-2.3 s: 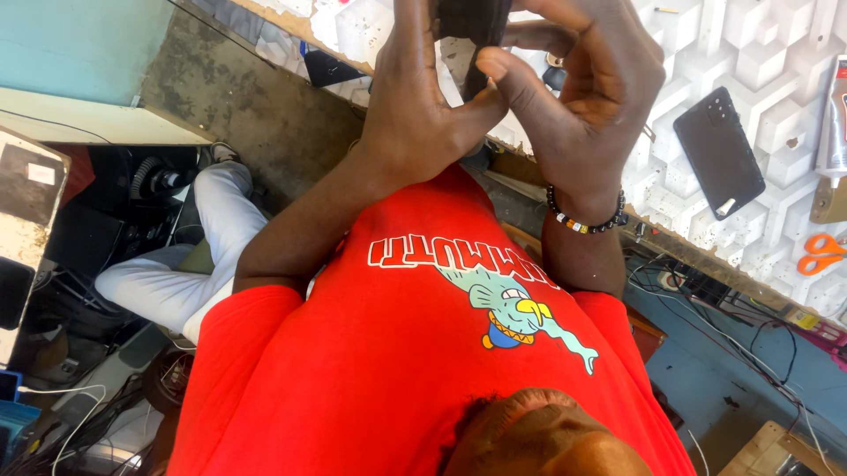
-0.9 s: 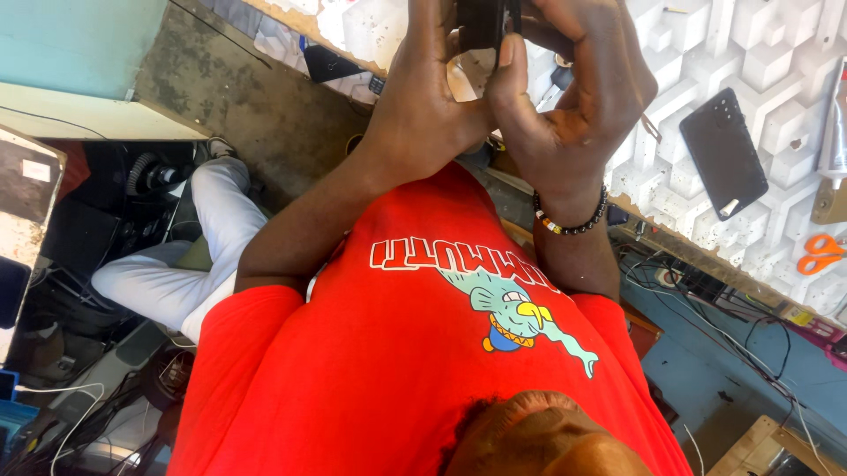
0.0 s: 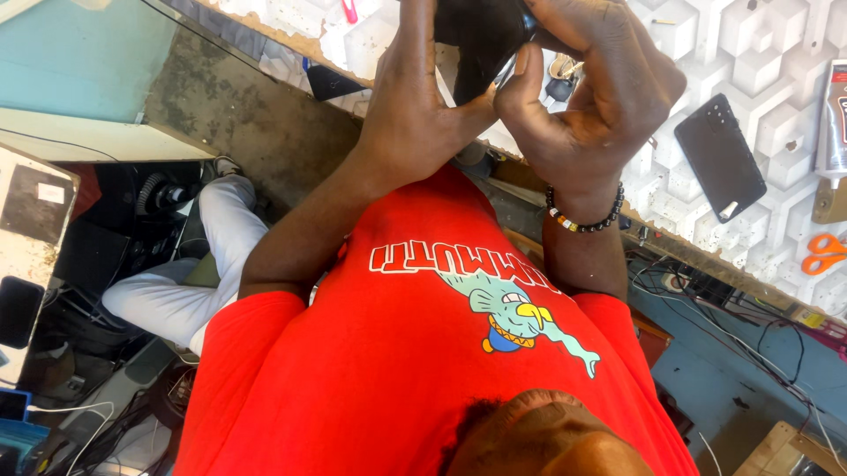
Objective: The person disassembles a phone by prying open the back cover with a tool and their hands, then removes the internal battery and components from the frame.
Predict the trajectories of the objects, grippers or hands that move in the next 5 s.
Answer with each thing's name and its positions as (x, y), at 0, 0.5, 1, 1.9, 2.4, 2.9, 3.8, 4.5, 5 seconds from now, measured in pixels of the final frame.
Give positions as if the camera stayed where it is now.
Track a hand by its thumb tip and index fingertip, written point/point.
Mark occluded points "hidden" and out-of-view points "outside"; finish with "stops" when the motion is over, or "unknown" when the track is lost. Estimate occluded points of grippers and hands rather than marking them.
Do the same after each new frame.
smartphone body with exposed circuit board: (479, 33) (481, 30) (480, 21) (450, 56) (393, 52) (411, 89) (396, 98) stops
black plastic phone midframe: (510, 40) (514, 38) (493, 22) (600, 88) (748, 218) (608, 126) (591, 97) (598, 106) (598, 106)
small black adhesive strip: hidden hidden hidden (483, 63) (429, 78) (447, 110) (427, 107) stops
left hand: (510, 89)/outside (492, 78)/outside (475, 104)/outside (463, 46)/(487, 14) (406, 60)/(422, 12) (418, 85)/(438, 57) (339, 58)/(413, 74) (336, 87)/(394, 77) (344, 87)/(399, 80)
right hand: (524, 49)/(532, 8) (529, 39)/outside (451, 48)/outside (730, 13)/outside outside (612, 131)/(666, 100) (530, 98)/(559, 76) (419, 114)/(433, 86) (426, 91)/(448, 85)

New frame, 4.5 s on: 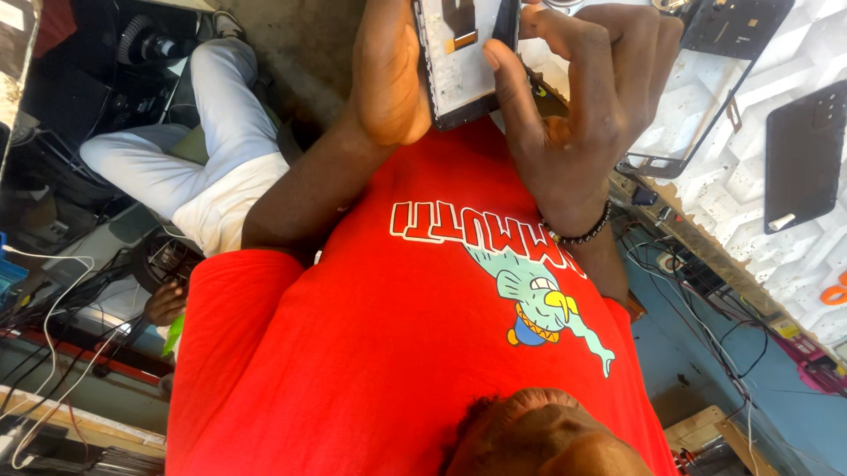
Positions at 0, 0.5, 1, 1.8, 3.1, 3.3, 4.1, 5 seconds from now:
smartphone body with exposed circuit board: (463, 24) (470, 25) (474, 28) (486, 33) (484, 21) (481, 16) outside (466, 22)
small black adhesive strip: (506, 24) (506, 33) (499, 18) hidden hidden (526, 12) hidden outside
left hand: outside outside outside/(488, 3) (441, 11)/(501, 6) outside outside (523, 16)/outside outside
right hand: (500, 56)/(535, 24) (520, 25)/(554, 26) outside unknown

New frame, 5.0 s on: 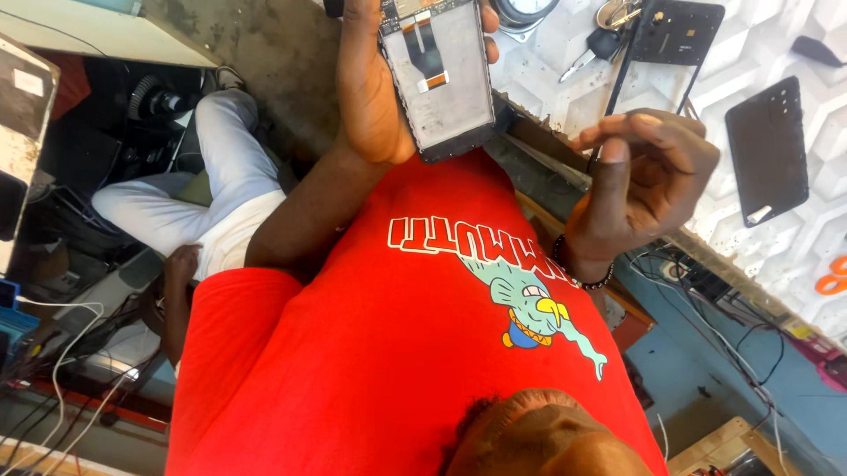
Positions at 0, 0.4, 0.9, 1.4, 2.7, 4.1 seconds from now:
smartphone body with exposed circuit board: (434, 56) (424, 66) (414, 61) (470, 54) (590, 56) outside
left hand: outside/(462, 10) (339, 13)/(443, 15) outside/(441, 15) outside (538, 79)/(545, 35) outside
right hand: (627, 142)/(656, 130) (522, 110)/(528, 97) (532, 119)/(530, 107) (498, 136)/(490, 124) (585, 108)/(578, 87) (409, 122)/(395, 78)

